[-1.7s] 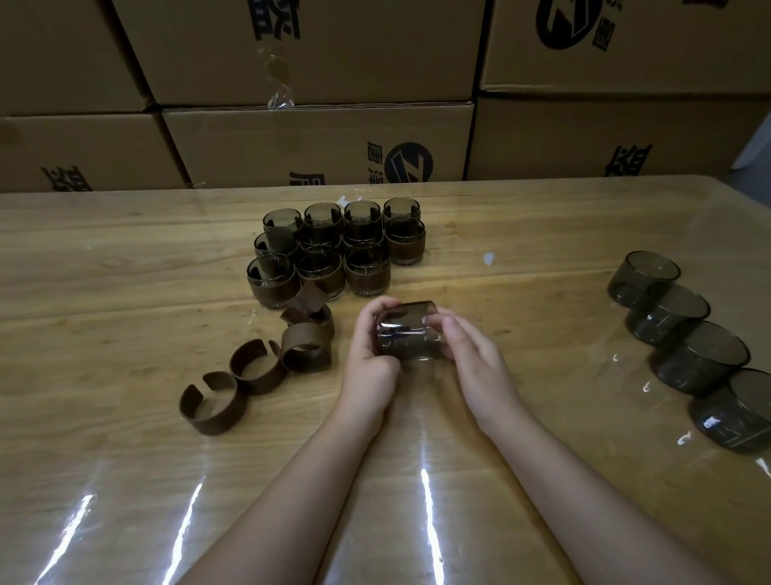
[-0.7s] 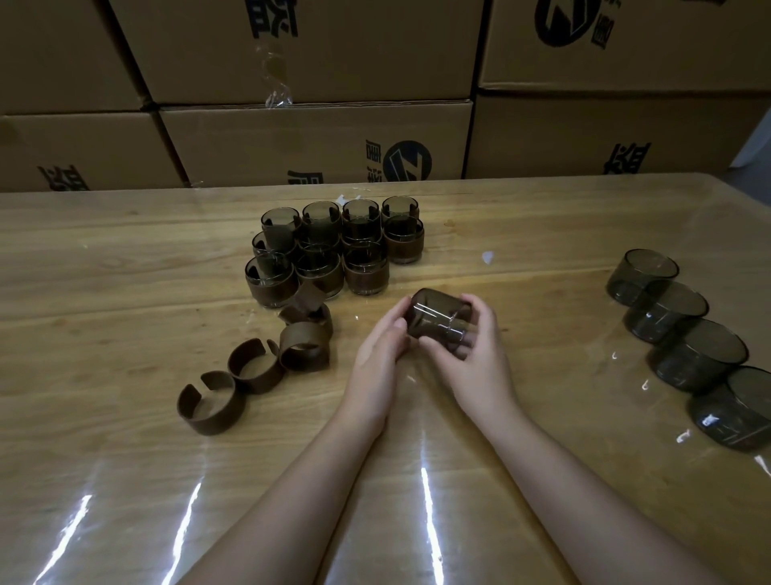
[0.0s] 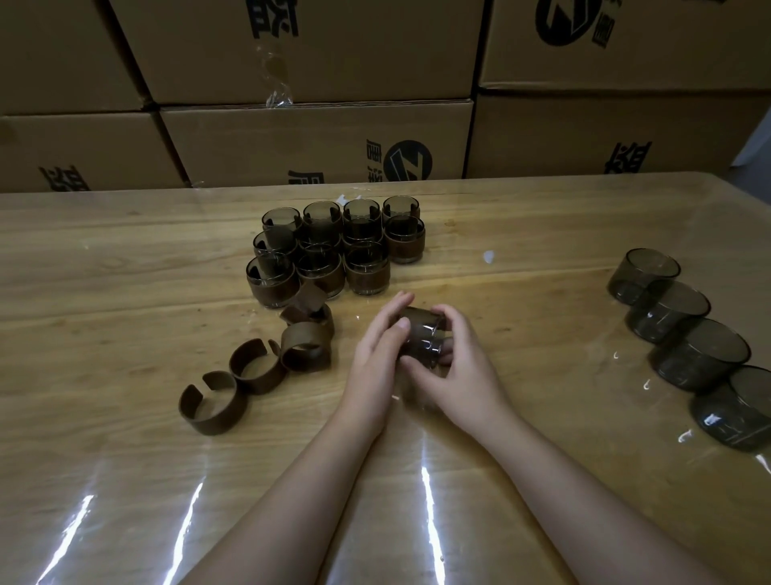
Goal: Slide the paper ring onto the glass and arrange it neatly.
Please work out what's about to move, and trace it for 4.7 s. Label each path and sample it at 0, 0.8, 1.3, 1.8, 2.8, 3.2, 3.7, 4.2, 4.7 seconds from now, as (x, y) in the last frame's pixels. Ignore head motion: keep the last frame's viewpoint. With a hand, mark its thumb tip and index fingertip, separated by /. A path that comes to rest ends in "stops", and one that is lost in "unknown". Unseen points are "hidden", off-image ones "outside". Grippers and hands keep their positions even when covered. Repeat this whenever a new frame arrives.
smoky glass cup: (420, 337) (417, 341) (437, 348) (424, 344) (439, 349) (428, 346) (410, 343) (439, 314) (411, 329)
left hand: (410, 323)/(421, 295) (421, 328)/(420, 304) (460, 357)/(427, 298) (426, 324)/(427, 314) (465, 361)/(431, 313) (411, 319)/(428, 314) (369, 302)/(418, 323) (424, 326)/(420, 300) (386, 305)/(400, 311)
right hand: (397, 359)/(424, 304) (410, 354)/(425, 310) (455, 324)/(419, 333) (429, 339)/(430, 309) (463, 315)/(429, 324) (409, 353)/(430, 301) (392, 370)/(393, 308) (446, 315)/(474, 282) (425, 337)/(424, 307)

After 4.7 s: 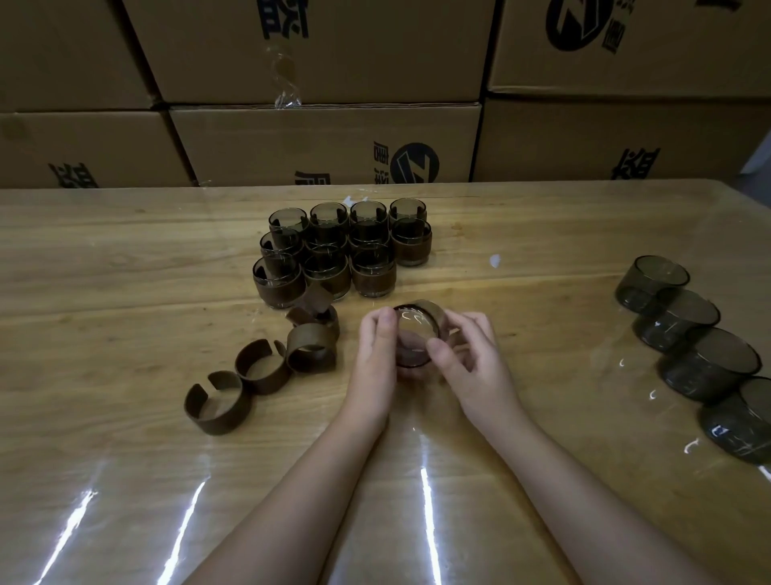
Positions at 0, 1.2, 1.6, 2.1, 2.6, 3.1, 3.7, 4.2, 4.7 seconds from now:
smoky glass cup: (418, 333) (434, 322) (407, 323) (413, 320) (433, 333) (427, 332) (433, 338) (442, 338) (432, 328)
brown paper ring: (312, 304) (307, 302) (367, 235) (474, 313) (464, 333) (448, 330) (447, 336) (447, 338) (432, 334)
left hand: (394, 308)/(406, 314) (414, 368)/(407, 329) (436, 341)/(397, 296) (429, 331)/(406, 287) (450, 345)/(431, 299) (441, 341)/(427, 304) (450, 345)/(436, 305) (451, 345)/(439, 307) (404, 312)/(421, 304)
right hand: (432, 341)/(432, 311) (335, 295)/(294, 265) (385, 256)/(385, 223) (496, 306)/(470, 305) (481, 310)/(447, 303) (467, 313)/(436, 299) (472, 312)/(441, 311) (474, 311)/(445, 312) (453, 314)/(419, 313)

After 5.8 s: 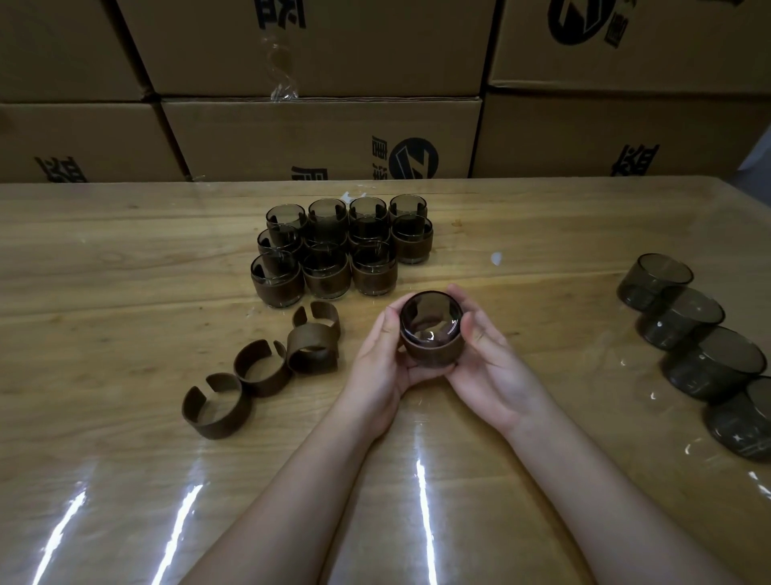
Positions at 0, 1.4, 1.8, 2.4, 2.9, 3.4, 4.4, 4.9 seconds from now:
smoky glass cup: (431, 327) (428, 313) (434, 313) (429, 317) (419, 308) (423, 310) (442, 257) (419, 263)
brown paper ring: (431, 338) (428, 314) (434, 314) (429, 316) (419, 306) (423, 308) (441, 262) (420, 269)
left hand: (394, 306)/(422, 297) (410, 314)/(414, 289) (411, 315)/(412, 285) (409, 315)/(410, 287) (395, 308)/(404, 304) (391, 310)/(403, 301) (393, 316)/(405, 308) (394, 317)/(407, 311)
right hand: (459, 315)/(437, 287) (442, 326)/(451, 281) (445, 324)/(446, 287) (445, 325)/(445, 290) (439, 327)/(432, 295) (430, 331)/(434, 302) (431, 276)/(449, 253) (412, 278)/(440, 246)

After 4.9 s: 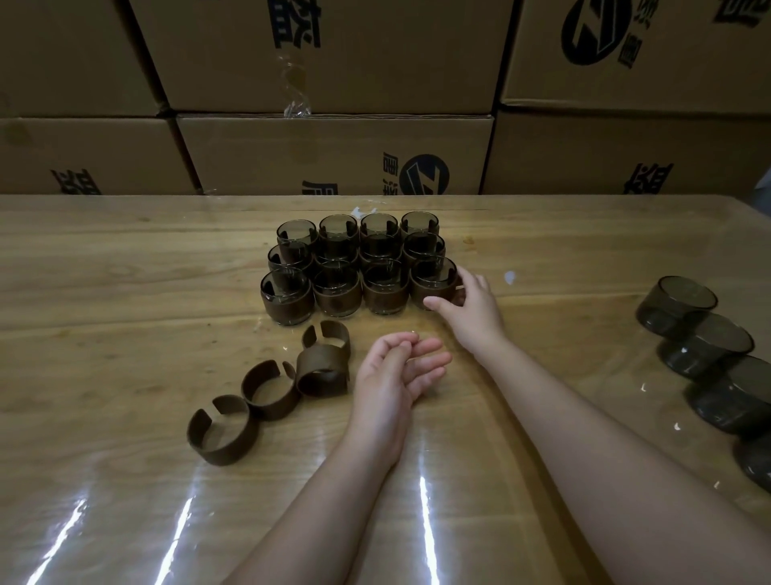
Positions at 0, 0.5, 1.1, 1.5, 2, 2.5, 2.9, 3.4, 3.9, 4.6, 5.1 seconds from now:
smoky glass cup: (675, 306) (675, 306) (675, 306) (675, 306) (692, 305) (555, 311) (447, 360) (447, 364) (438, 354) (469, 366) (456, 357)
left hand: (407, 339)/(421, 333) (423, 353)/(438, 351) (421, 364)/(438, 364) (425, 364)/(441, 364) (423, 367)/(438, 366) (423, 361)/(436, 351) (452, 371)/(423, 330) (394, 328)/(467, 378) (402, 333)/(441, 349) (469, 391)/(452, 326) (455, 386)/(434, 319)
right hand: (424, 297)/(452, 264) (428, 306)/(456, 272) (438, 290)/(442, 274) (440, 290)/(442, 272) (612, 311)/(642, 300) (547, 314)/(533, 311) (499, 360)/(477, 354) (454, 392)/(470, 324) (452, 391)/(460, 330) (470, 377)/(478, 322) (472, 371)/(473, 324)

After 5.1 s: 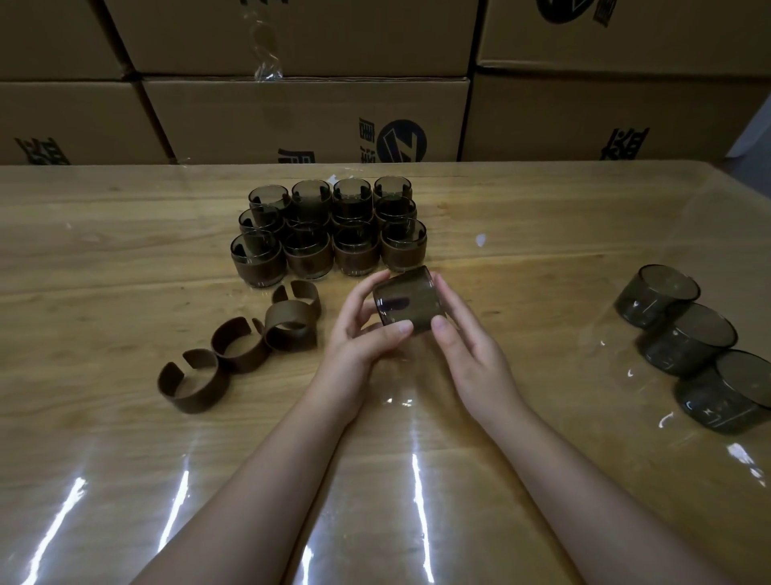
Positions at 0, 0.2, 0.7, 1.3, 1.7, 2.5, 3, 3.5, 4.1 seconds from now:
smoky glass cup: (407, 299) (390, 289) (392, 288) (417, 301) (392, 287) (438, 300) (410, 315) (441, 294) (393, 325)
left hand: (412, 331)/(395, 272) (394, 317)/(373, 266) (402, 318)/(366, 265) (426, 340)/(401, 267) (403, 322)/(352, 266) (420, 345)/(398, 278) (425, 347)/(400, 279) (423, 346)/(408, 283) (413, 314)/(411, 280)
right hand: (430, 319)/(432, 275) (429, 322)/(423, 282) (434, 322)/(426, 282) (443, 310)/(432, 279) (437, 315)/(427, 289) (443, 313)/(463, 289) (415, 335)/(436, 297) (445, 309)/(474, 286) (410, 349)/(420, 300)

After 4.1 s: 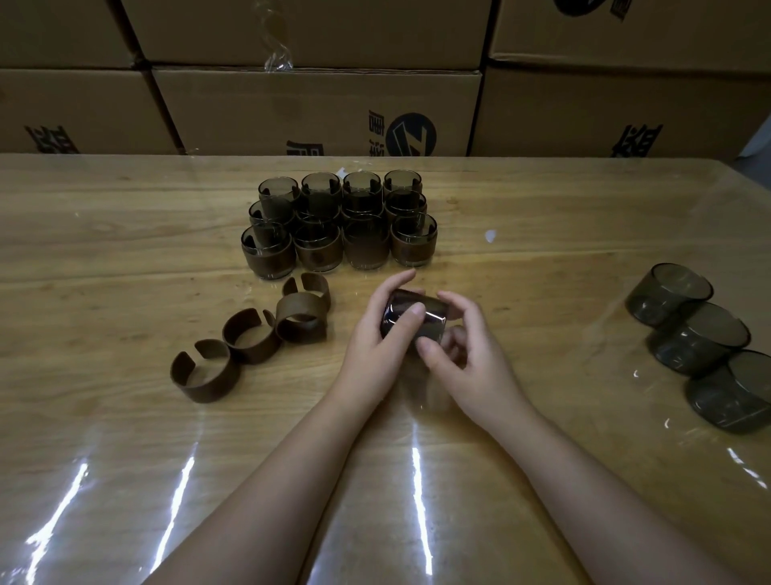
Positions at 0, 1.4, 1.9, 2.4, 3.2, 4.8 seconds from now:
smoky glass cup: (414, 318) (453, 334) (435, 329) (412, 319) (427, 314) hidden
left hand: (425, 308)/(423, 274) (471, 344)/(448, 280) (434, 313)/(437, 292) (372, 275)/(422, 307) (384, 286)/(420, 307) unknown
right hand: (422, 343)/(432, 294) (476, 309)/(435, 308) (445, 324)/(438, 285) (404, 351)/(396, 292) (427, 324)/(443, 277) (305, 308)/(299, 270)

